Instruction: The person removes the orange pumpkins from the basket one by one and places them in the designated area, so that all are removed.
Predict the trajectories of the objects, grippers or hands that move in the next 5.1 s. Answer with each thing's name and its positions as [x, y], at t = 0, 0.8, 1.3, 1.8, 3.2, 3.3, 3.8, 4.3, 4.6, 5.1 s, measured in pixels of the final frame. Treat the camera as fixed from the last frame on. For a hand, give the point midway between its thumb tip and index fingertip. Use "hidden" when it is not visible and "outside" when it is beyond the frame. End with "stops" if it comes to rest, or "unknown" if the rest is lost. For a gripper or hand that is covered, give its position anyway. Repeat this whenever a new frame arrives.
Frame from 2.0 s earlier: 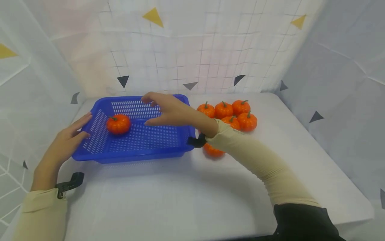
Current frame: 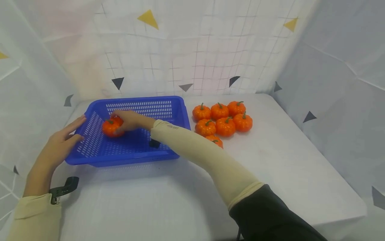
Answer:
small orange pumpkin: [113, 127] [118, 130] [117, 125] [114, 124] [117, 113] [121, 112] [137, 112] [153, 112] [165, 110] [179, 113]
right hand: [116, 126] [118, 128] [117, 123] [115, 122] [118, 110] [122, 109] [138, 110] [154, 108] [166, 106] [181, 109]

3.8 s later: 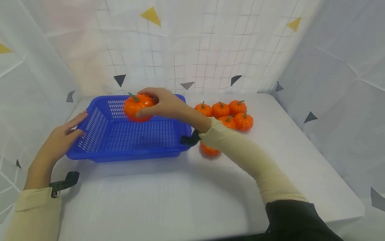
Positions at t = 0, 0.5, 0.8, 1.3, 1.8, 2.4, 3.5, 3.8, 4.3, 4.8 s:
small orange pumpkin: [139, 108] [155, 108] [166, 106] [181, 110] [196, 115] [212, 120] [231, 130] [233, 134] [236, 138] [235, 143]
right hand: [140, 106] [155, 104] [167, 102] [183, 106] [198, 111] [215, 117] [234, 129] [236, 131] [239, 135] [238, 140]

